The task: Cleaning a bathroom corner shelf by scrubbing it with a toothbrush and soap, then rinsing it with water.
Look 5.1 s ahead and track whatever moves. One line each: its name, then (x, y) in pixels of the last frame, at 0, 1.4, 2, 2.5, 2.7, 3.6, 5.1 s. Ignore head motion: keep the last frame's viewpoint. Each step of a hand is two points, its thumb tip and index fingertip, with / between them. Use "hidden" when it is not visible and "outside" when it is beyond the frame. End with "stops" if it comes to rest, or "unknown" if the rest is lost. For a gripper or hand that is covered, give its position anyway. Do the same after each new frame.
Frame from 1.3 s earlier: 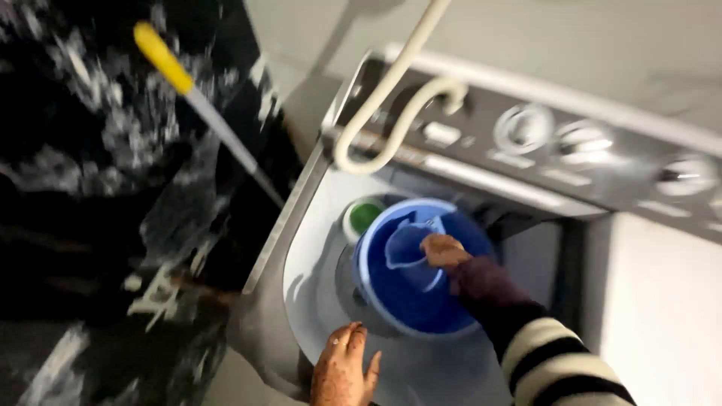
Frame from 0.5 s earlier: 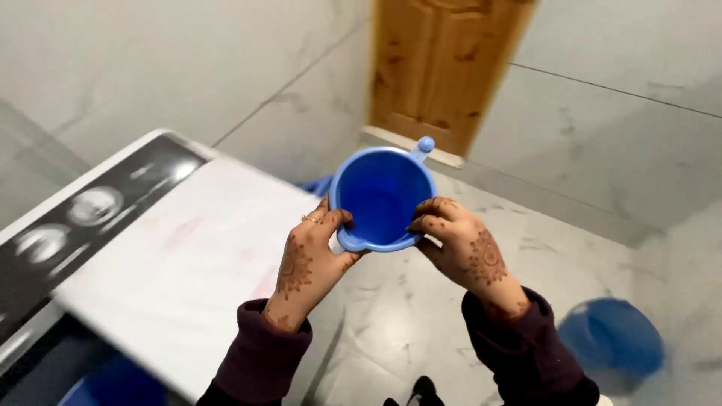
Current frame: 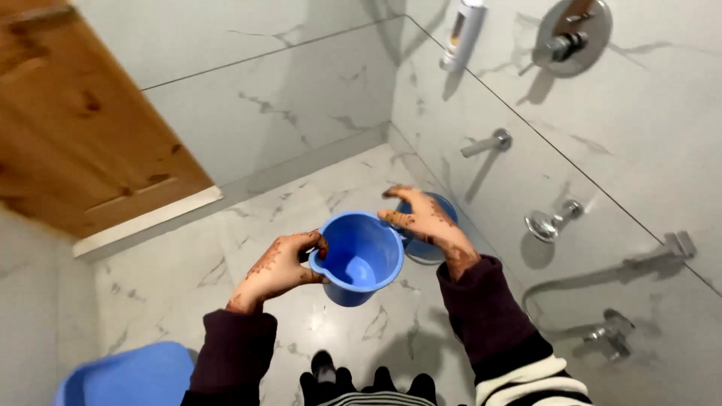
light blue plastic mug: (358, 257) (458, 151) (459, 145) (462, 148) stops
chrome tap lever handle: (558, 48) (552, 32) (552, 42) stops
left hand: (326, 281)/(323, 258) (448, 151)/(441, 156) (449, 146)/(444, 149) (441, 128)/(431, 136) (440, 129)/(438, 135) (489, 89)/(486, 90) (490, 96)/(487, 98)
right hand: (381, 216)/(386, 200) (544, 36)/(535, 45) (464, 148)/(466, 167) (466, 151)/(465, 158) (467, 148)/(466, 156) (469, 154)/(467, 164) (469, 147)/(462, 162)

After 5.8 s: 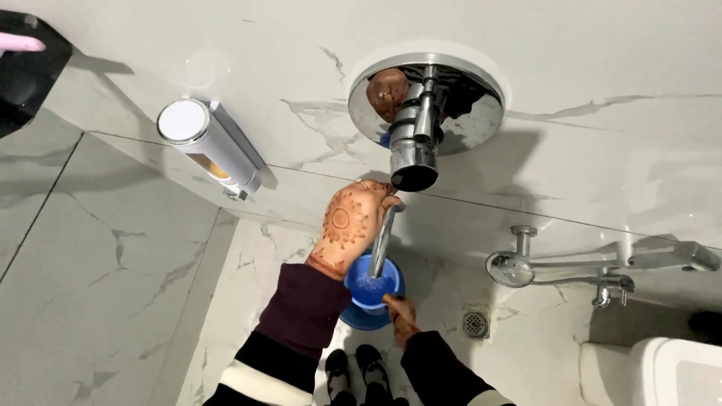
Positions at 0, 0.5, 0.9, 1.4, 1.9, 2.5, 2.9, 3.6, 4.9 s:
light blue plastic mug: (372, 282) (332, 324) (94, 301) hidden outside outside outside outside outside
pink toothbrush: (16, 42) (16, 42) (16, 42) (16, 42) outside outside outside outside outside
left hand: (393, 195)/(388, 204) (325, 232)/(301, 230) outside unknown
right hand: (381, 297)/(388, 303) (347, 331)/(353, 334) (140, 328)/(171, 289) unknown

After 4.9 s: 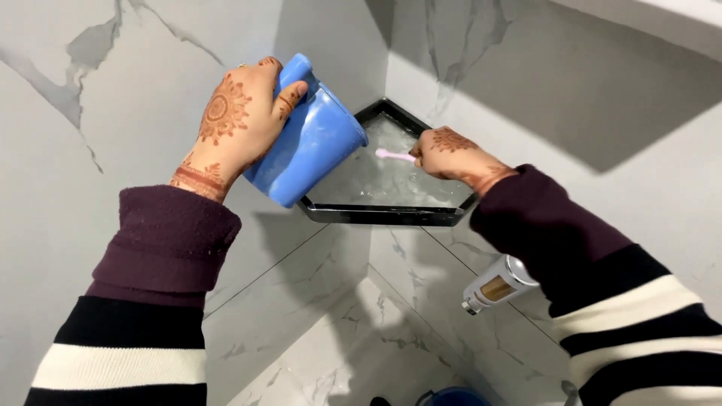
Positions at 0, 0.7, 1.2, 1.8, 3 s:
pink toothbrush: (407, 158) (435, 143) (430, 139) (398, 150) (390, 164)
left hand: (299, 81)/(271, 99) (299, 73)/(272, 92) (299, 77)/(270, 91) (301, 73)/(270, 86) (315, 97)/(293, 100)
right hand: (425, 163)/(417, 163) (446, 148)/(448, 158) (449, 144)/(452, 148) (393, 151)/(415, 156) (403, 167)/(396, 165)

